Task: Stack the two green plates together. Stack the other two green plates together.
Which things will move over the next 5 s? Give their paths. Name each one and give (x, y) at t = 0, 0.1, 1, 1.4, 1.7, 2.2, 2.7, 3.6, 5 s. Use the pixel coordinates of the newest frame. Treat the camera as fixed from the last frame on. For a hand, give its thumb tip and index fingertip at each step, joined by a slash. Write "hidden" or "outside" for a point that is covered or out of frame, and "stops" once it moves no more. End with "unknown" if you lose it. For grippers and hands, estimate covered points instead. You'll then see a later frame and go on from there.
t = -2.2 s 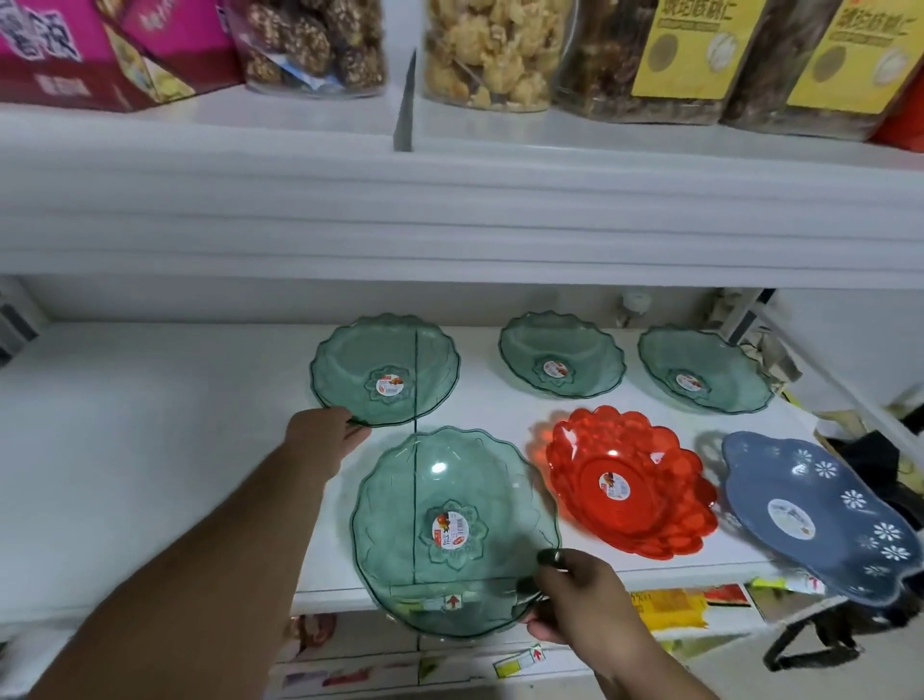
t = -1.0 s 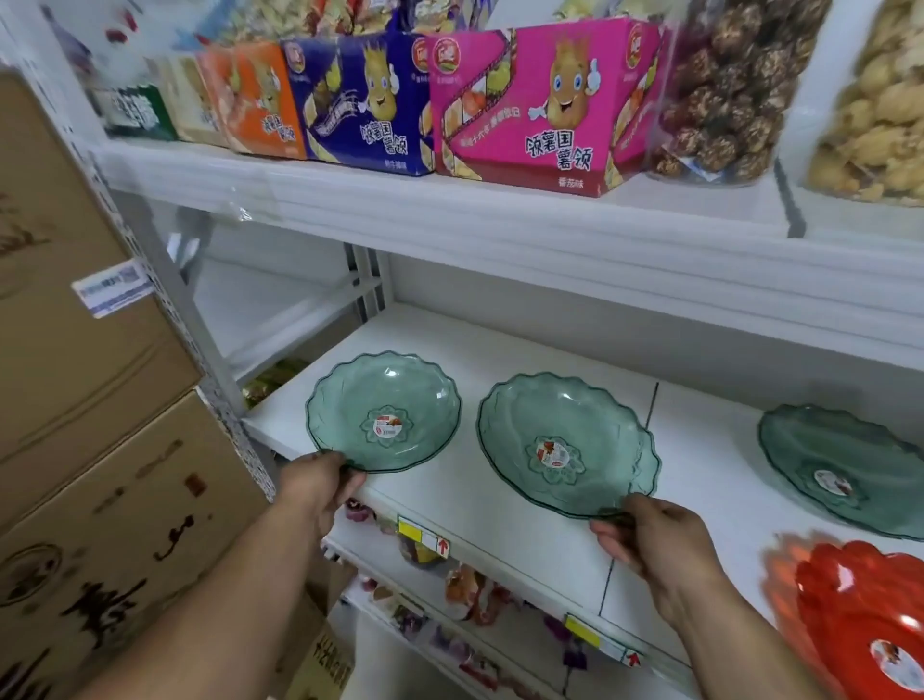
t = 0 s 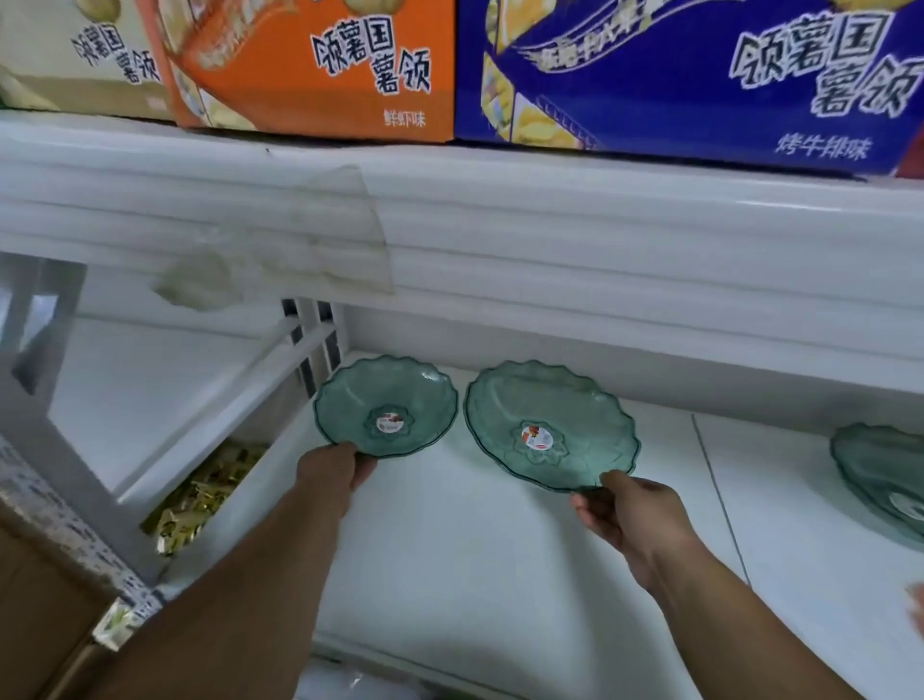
green translucent scalloped plate: (552, 426) (548, 425) (392, 384) (376, 391) stops
left hand: (358, 446)/(360, 442) (357, 442)/(358, 440) (344, 452)/(343, 431) (343, 453)/(342, 431) (382, 453)/(357, 428) (535, 507)/(510, 459) (814, 642)/(762, 554) outside unknown
right hand: (604, 485)/(585, 489) (599, 485)/(582, 491) (432, 426)/(416, 426) (432, 430)/(426, 432) (455, 425)/(466, 425) (592, 513)/(599, 464) (905, 680)/(889, 595) outside outside

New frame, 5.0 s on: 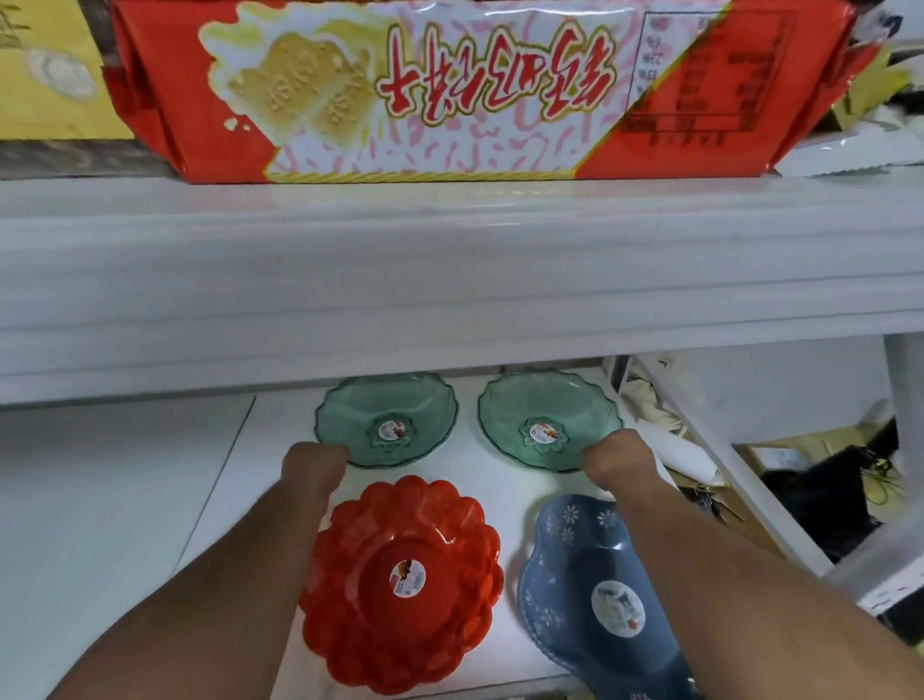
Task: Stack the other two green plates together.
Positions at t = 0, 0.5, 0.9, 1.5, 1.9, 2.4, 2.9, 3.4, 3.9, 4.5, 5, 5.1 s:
green translucent scalloped plate: (385, 419) (385, 417) (353, 416) (154, 562) outside outside outside outside (31, 449) (53, 443) stops
green translucent scalloped plate: (549, 420) (550, 418) (536, 410) (441, 446) (340, 465) (222, 482) (223, 451) (238, 445) (213, 446) (64, 426) (54, 437) (54, 437)
right hand: (594, 457)/(599, 458) (578, 433)/(582, 442) (580, 453)/(582, 442) (514, 516)/(508, 504) (367, 548)/(371, 541) (189, 573)/(178, 566) (196, 509)/(191, 501) (197, 504)/(189, 498) (159, 509)/(150, 505) outside/(11, 455) (23, 472)/outside (19, 482)/outside

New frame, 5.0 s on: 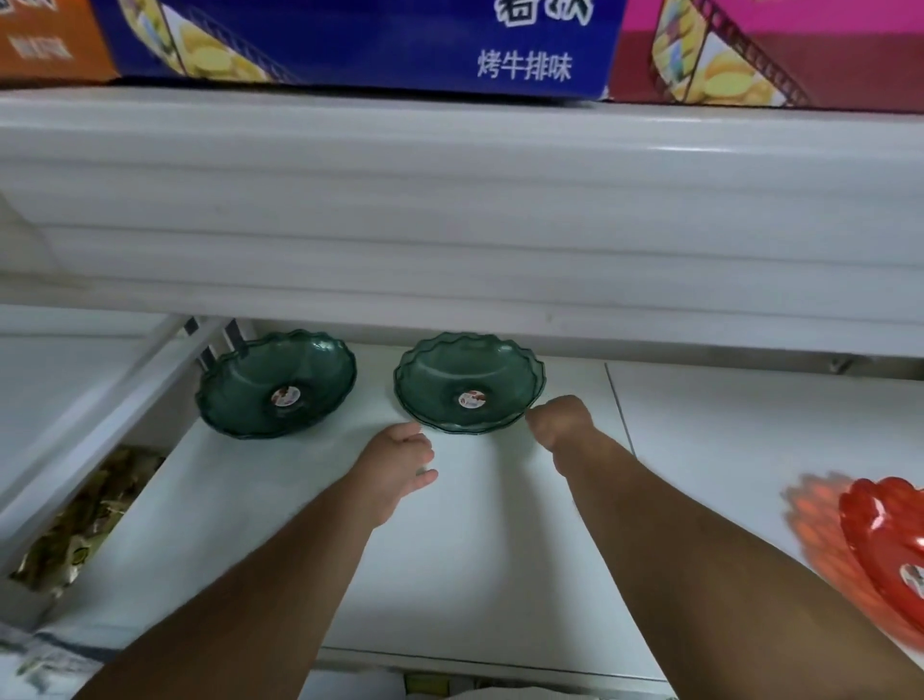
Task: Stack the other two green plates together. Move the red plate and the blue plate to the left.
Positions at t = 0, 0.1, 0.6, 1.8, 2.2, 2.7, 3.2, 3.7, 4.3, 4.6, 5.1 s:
red scalloped plate: (888, 548) (888, 548) (888, 548) (888, 548) (888, 548) (888, 548) (904, 565) (890, 562) (820, 636) outside outside
blue flower-patterned plate: outside outside outside outside outside outside outside outside outside outside (776, 676)
left hand: (433, 451)/(426, 430) (446, 461)/(438, 439) (529, 459)/(529, 424) outside outside outside outside outside outside outside outside
right hand: (540, 413)/(544, 413) (542, 422)/(545, 422) (563, 448)/(564, 446) outside outside outside outside outside outside outside outside

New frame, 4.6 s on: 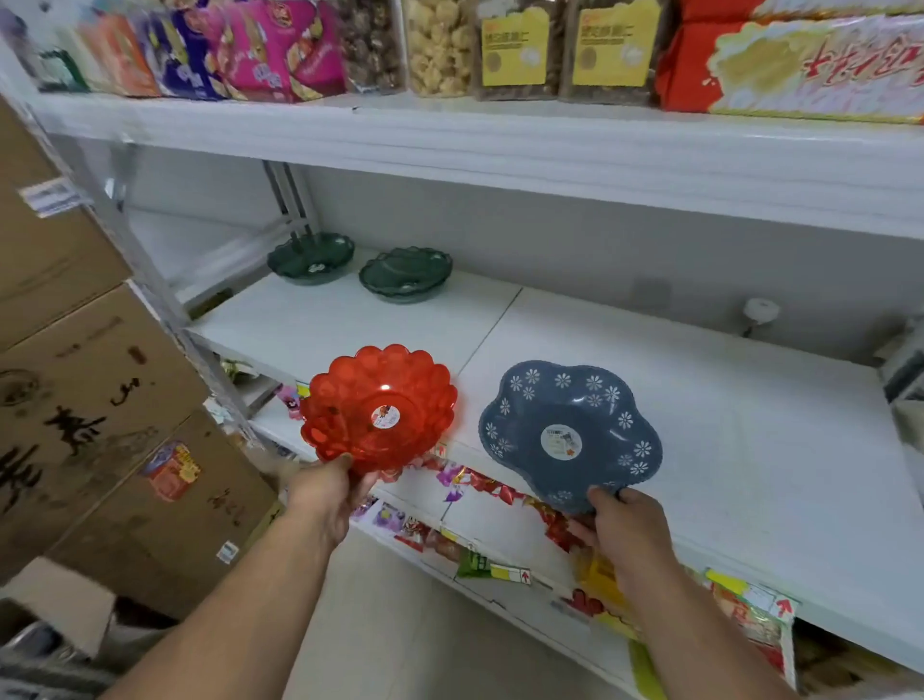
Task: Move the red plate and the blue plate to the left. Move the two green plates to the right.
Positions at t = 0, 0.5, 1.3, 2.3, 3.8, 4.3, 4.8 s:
red scalloped plate: (380, 408) (236, 387) (238, 320) (236, 310) (247, 312) stops
blue flower-patterned plate: (569, 433) (416, 397) (379, 352) (349, 353) stops
left hand: (355, 458)/(361, 454) (199, 434)/(207, 432) (214, 351)/(217, 351) (205, 331)/(216, 329) unknown
right hand: (592, 488)/(589, 485) (414, 443)/(404, 449) (369, 368)/(362, 386) (318, 371)/(313, 384) (380, 275)/(379, 287) (400, 280)/(400, 291) (398, 288)/(394, 293)

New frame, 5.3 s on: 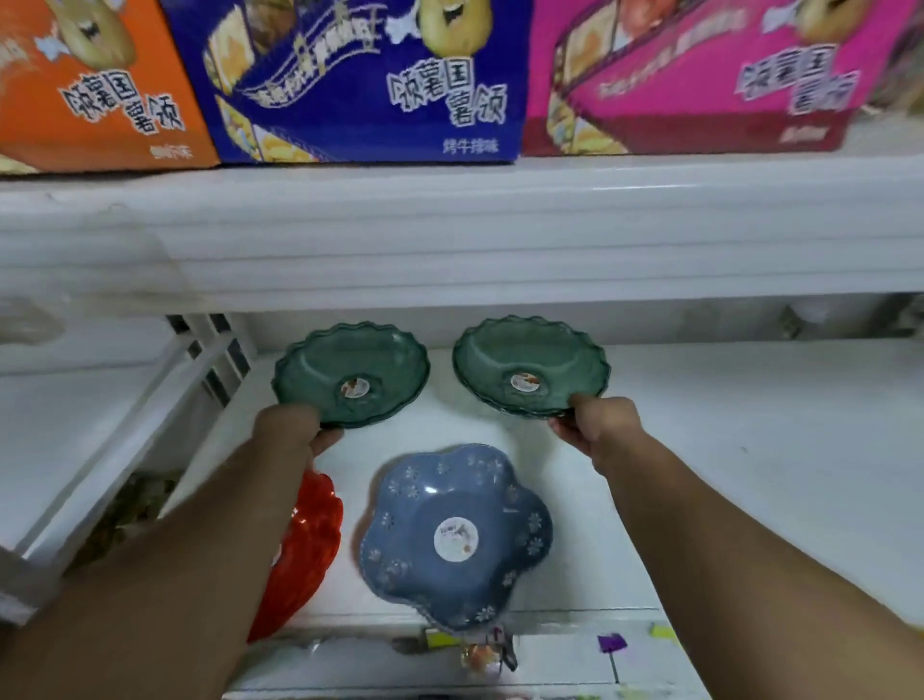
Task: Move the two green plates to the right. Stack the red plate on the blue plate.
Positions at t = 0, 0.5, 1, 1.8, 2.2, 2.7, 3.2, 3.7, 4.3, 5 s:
green translucent scalloped plate: (351, 375) (538, 402) (682, 404) (786, 439) (757, 412) (733, 391) (729, 379) stops
green translucent scalloped plate: (351, 372) (539, 399) (683, 400) (786, 436) (757, 409) (734, 388) (729, 377) stops
green translucent scalloped plate: (530, 368) (766, 424) outside outside outside outside (907, 380) (886, 378) stops
green translucent scalloped plate: (530, 365) (768, 421) outside outside outside outside (909, 377) (886, 374) stops
left hand: (331, 404)/(328, 405) (526, 451)/(522, 448) (673, 446)/(668, 435) (828, 491)/(810, 482) (790, 447)/(769, 441) (764, 421)/(750, 418) (752, 408)/(736, 403) (795, 432)/(738, 419) (908, 632)/(805, 580) outside
right hand: (568, 410)/(562, 409) (853, 491)/(834, 491) outside outside outside outside outside outside outside/(906, 505) outside/(693, 594)

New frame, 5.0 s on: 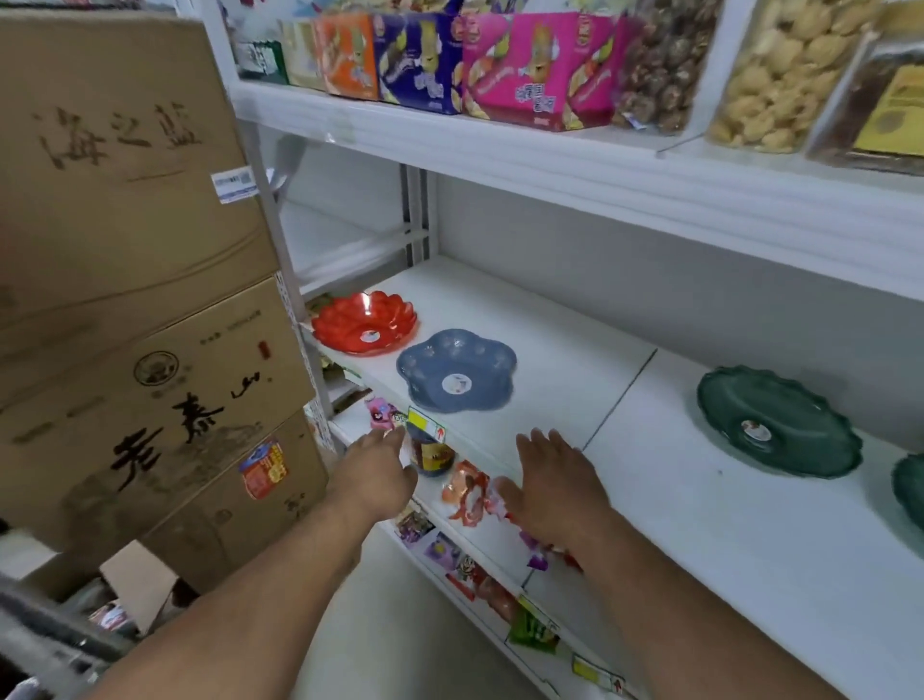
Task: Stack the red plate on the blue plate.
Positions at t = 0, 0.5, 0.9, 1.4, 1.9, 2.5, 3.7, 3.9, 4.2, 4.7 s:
red scalloped plate: (364, 323) (364, 323) (364, 323) (363, 322) (370, 325) (450, 337) (472, 366) (505, 380) (573, 422) (692, 521)
blue flower-patterned plate: (458, 371) (458, 371) (458, 371) (458, 371) (476, 393) (468, 409) (471, 397) (503, 410) (567, 452) (673, 548)
left hand: (416, 462)/(400, 421) (380, 399)/(370, 367) (364, 360)/(357, 333) (340, 328)/(324, 321) (338, 338)/(343, 344) (395, 328)/(401, 328) (423, 338)/(433, 334) (447, 348)/(466, 342) (507, 385)/(527, 376) (609, 473)/(637, 469)
right hand: (498, 473)/(521, 429) (452, 405)/(476, 375) (445, 374)/(468, 350) (461, 364)/(481, 358) (493, 393)/(499, 393) (493, 400)/(488, 399) (506, 394)/(493, 390) (540, 411)/(527, 409) (630, 478)/(614, 483) (808, 622)/(793, 623)

